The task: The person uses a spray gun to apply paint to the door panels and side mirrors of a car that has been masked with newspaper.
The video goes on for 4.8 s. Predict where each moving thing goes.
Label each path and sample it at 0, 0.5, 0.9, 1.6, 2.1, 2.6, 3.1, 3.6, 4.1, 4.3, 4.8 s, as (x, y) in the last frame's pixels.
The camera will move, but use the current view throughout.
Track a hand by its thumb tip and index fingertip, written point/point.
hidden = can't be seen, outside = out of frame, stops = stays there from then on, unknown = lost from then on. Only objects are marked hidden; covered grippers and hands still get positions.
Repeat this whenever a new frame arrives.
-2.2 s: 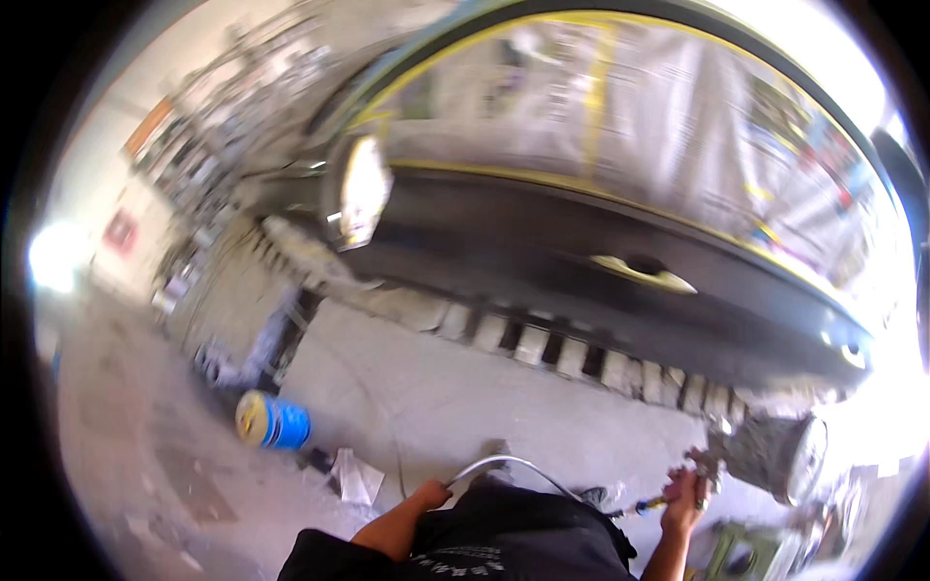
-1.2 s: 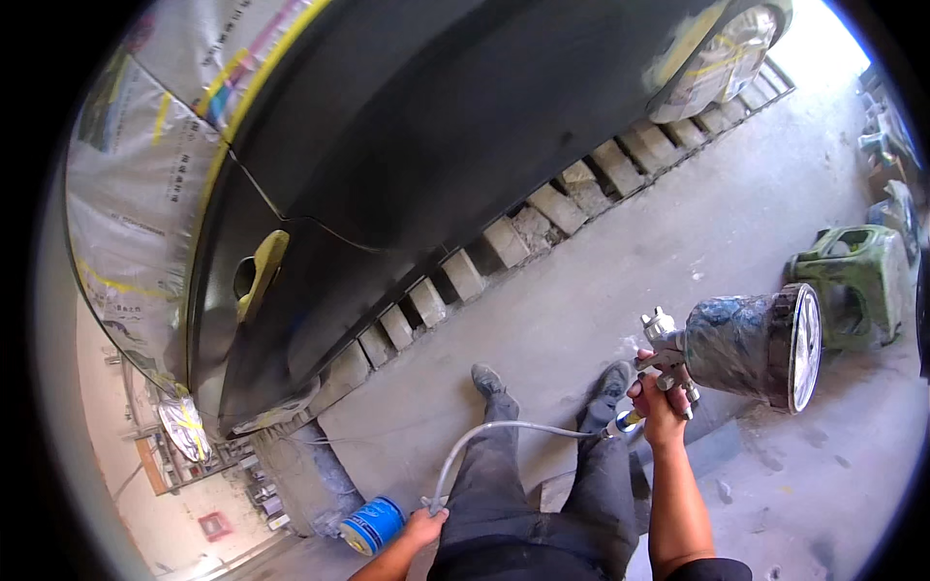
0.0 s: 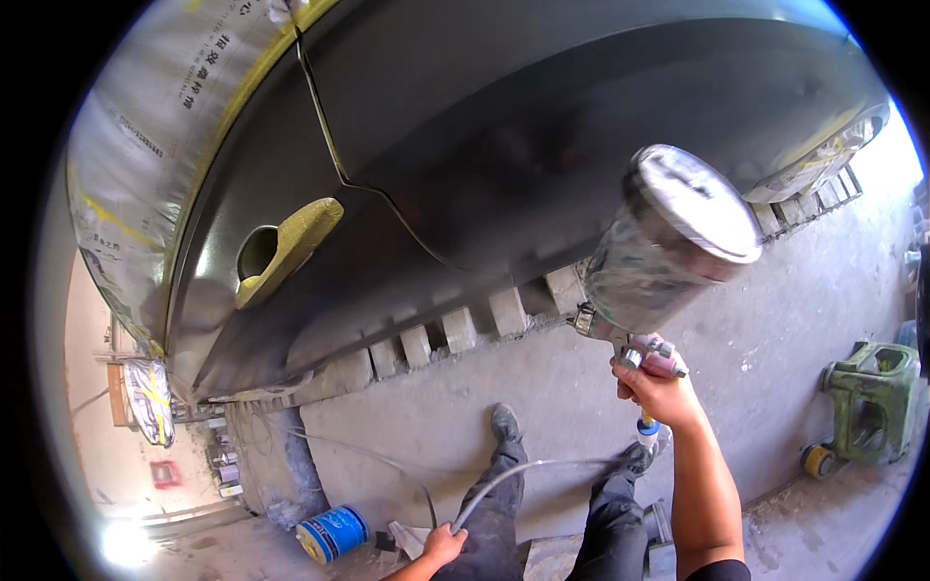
paint spray gun with cup: (647, 283) (760, 306) (630, 346) (622, 325) (669, 379) (643, 369) (664, 352) (619, 331) (694, 328) (625, 336) (772, 321)
gray air hose: (516, 469) (497, 405) (512, 418) (500, 430) (494, 381) (507, 415) (503, 397) (502, 427) (506, 405) (508, 420) (541, 370)
left hand: (465, 530)/(451, 526) (435, 482)/(430, 487) (451, 433)/(445, 430) (437, 433)/(430, 434) (439, 434)/(431, 436) (443, 432)/(434, 433) (443, 428)/(431, 430) (441, 432)/(431, 438) (441, 431)/(432, 438) (444, 432)/(434, 439) (455, 419)/(444, 423)
right hand: (618, 369)/(625, 359) (641, 385)/(632, 358) (602, 392)/(605, 380) (589, 374)/(590, 378) (599, 400)/(594, 390) (600, 402)/(597, 393) (611, 384)/(616, 365) (589, 380)/(587, 383) (644, 357)/(641, 359) (591, 383)/(594, 383) (723, 328)/(717, 330)

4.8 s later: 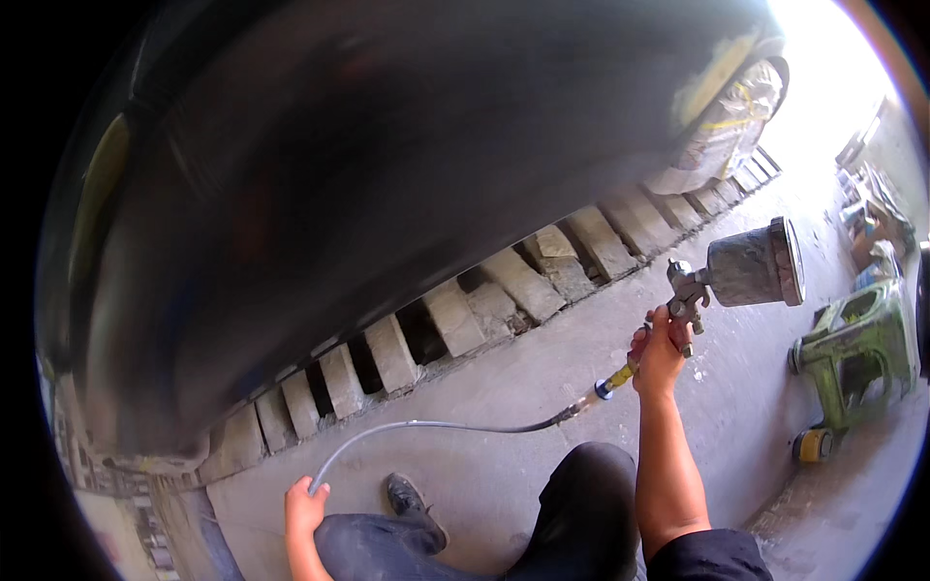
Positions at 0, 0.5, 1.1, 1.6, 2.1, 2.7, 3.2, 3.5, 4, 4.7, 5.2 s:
paint spray gun with cup: (722, 279) (669, 259) (677, 301) (726, 277) (546, 340) (707, 291) (485, 347) (601, 297) (563, 310) (757, 295) (693, 255)
gray air hose: (429, 423) (440, 437) (431, 442) (438, 413) (355, 480) (415, 424) (350, 500) (382, 470) (365, 474) (450, 396) (482, 418)
left hand: (325, 489)/(313, 494) (334, 479)/(323, 478) (326, 478)/(315, 475) (323, 477)/(313, 480) (272, 497)/(264, 505) (304, 494)/(295, 501) (286, 515)/(280, 518) (290, 513)/(284, 518) (276, 509)/(272, 518) (334, 478)/(328, 480) (358, 445)/(350, 447)
right hand: (657, 310)/(649, 317) (622, 312)/(621, 316) (625, 341)/(622, 352) (677, 296)/(668, 304) (522, 390)/(521, 381) (653, 305)/(646, 309) (486, 402)/(483, 390) (560, 342)/(560, 348) (525, 357)/(526, 361) (708, 295)/(699, 303) (660, 292)/(656, 299)

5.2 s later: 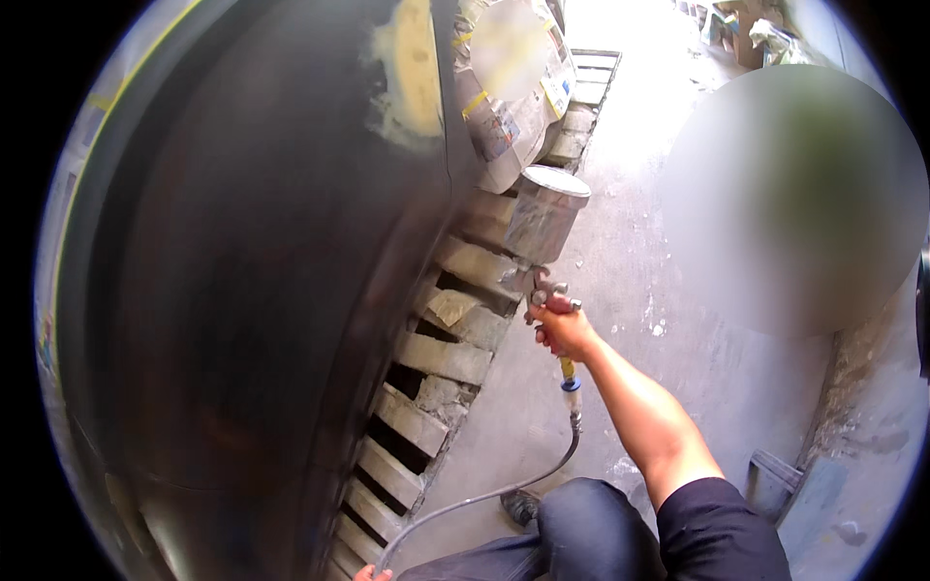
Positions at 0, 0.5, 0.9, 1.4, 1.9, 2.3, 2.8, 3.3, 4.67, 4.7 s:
paint spray gun with cup: (543, 244) (613, 123) (565, 167) (590, 169) (633, 86) (598, 153) (616, 113) (528, 358) (519, 246) (519, 239)
gray air hose: (480, 498) (521, 444) (555, 447) (541, 436) (550, 384) (557, 403) (524, 390) (487, 453) (507, 444) (508, 443)
left hand: (390, 570)/(387, 574) (451, 565)/(451, 571) (463, 538)/(462, 548) (466, 534)/(457, 552) (491, 506)/(478, 528) (487, 501)/(475, 520) (483, 500)/(474, 507) (483, 508)/(476, 515) (452, 519)/(436, 518) (452, 520)/(436, 519)
right hand: (535, 308)/(539, 314) (591, 184)/(587, 195) (569, 228)/(576, 237) (587, 226)/(586, 215) (613, 147)/(617, 144) (598, 222)/(596, 208) (592, 185)/(588, 172) (530, 379)/(505, 361) (527, 325)/(512, 316) (526, 316)/(511, 308)

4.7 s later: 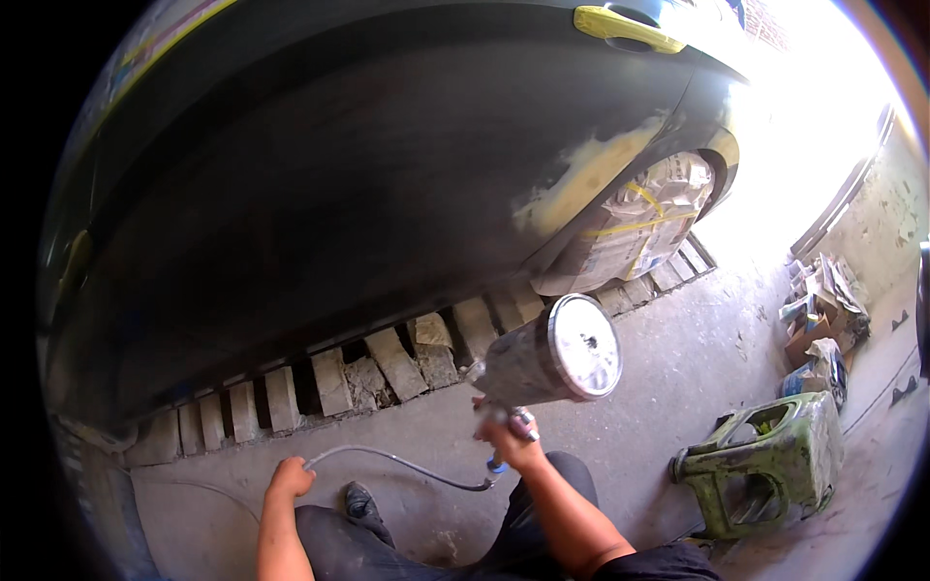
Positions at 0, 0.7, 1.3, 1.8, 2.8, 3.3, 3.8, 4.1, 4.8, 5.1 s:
paint spray gun with cup: (529, 372) (567, 337) (467, 386) (676, 356) (684, 346) (764, 392) (766, 390) (762, 391) (751, 403) (638, 351)
gray air hose: (395, 459) (392, 451) (366, 448) (409, 443) (421, 447) (451, 438) (453, 439) (452, 437) (454, 435) (445, 442)
left hand: (316, 474)/(302, 462) (316, 474)/(308, 469) (300, 479)/(298, 474) (314, 470)/(303, 461) (319, 473)/(310, 472) (329, 472)/(320, 469) (327, 470)/(320, 470) (330, 472)/(323, 471) (335, 476)/(328, 476) (336, 476)/(327, 479)
right hand: (489, 417)/(485, 403) (518, 374)/(520, 380) (423, 425)/(423, 415) (610, 373)/(611, 361) (596, 396)/(586, 372) (664, 452)/(635, 429) (670, 445)/(635, 433) (671, 443)/(636, 434) (658, 461)/(621, 443) (562, 430)/(559, 411)

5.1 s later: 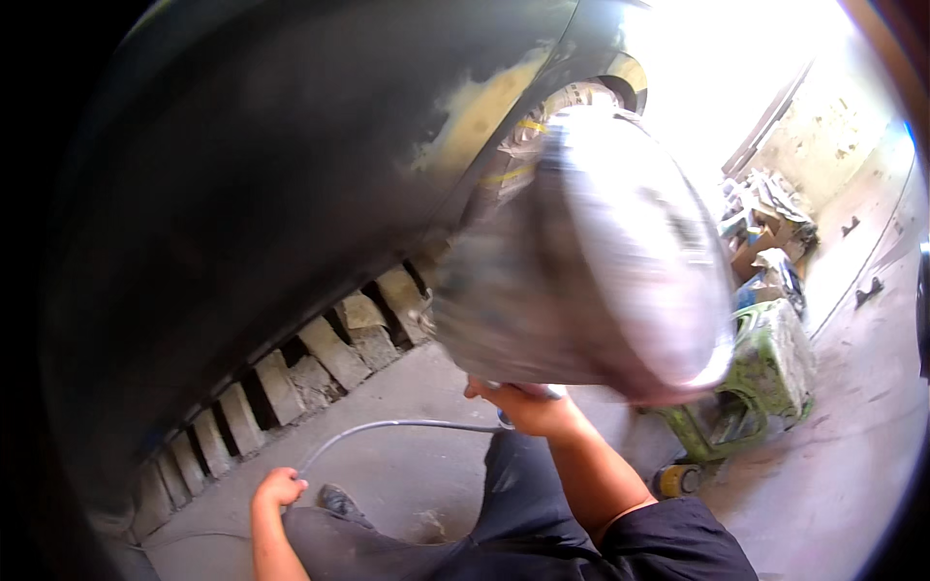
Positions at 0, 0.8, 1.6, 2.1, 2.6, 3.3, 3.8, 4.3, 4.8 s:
paint spray gun with cup: (545, 290) (285, 366) (299, 296) (354, 277) (458, 359) (638, 156) (568, 92) (599, 101) (542, 149)
gray air hose: (392, 423) (315, 471) (472, 457) (476, 485) outside (585, 549) (643, 483) hidden hidden
left hand: (300, 485)/(294, 490) (299, 508)/(290, 503) (325, 412)/(360, 375) (345, 387)/(374, 363) (511, 537)/(499, 437) (662, 372)/(655, 320) (632, 217)/(615, 233) (652, 220)/(635, 217) (611, 260)/(596, 293)
right hand: (481, 390)/(472, 371) (377, 394)/(387, 345) (355, 378)/(381, 339) (384, 387)/(434, 343) (477, 574)/(526, 542) outside (651, 560)/(641, 571) (724, 465)/(699, 479) (713, 493)/(686, 513)

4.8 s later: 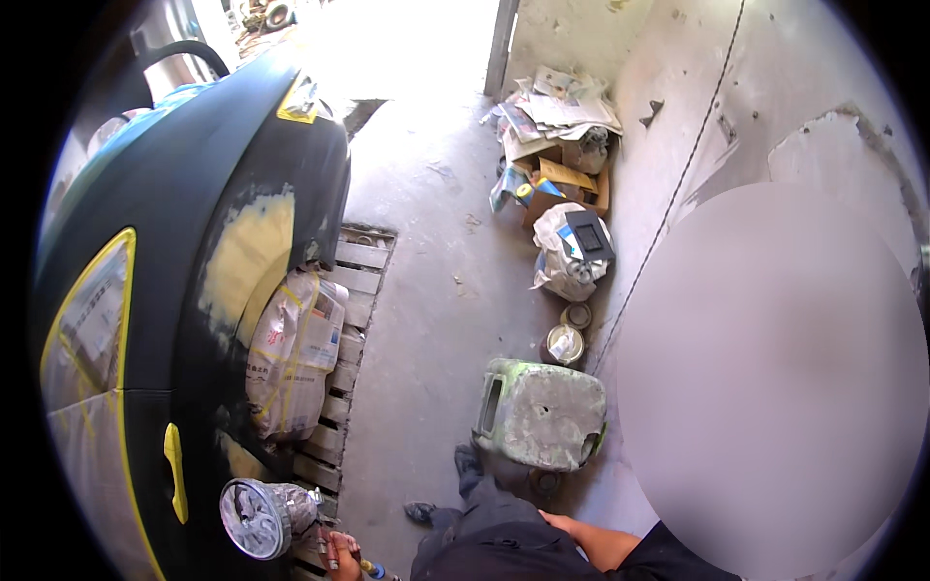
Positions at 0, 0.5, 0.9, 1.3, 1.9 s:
paint spray gun with cup: (286, 519) (285, 563) outside outside outside
left hand: (333, 532)/(339, 542) (325, 576)/(334, 576) outside outside outside
right hand: (537, 510)/(530, 525) (521, 508)/(528, 497) (500, 480)/(502, 470) (451, 428)/(442, 428) (348, 530)/(350, 530)

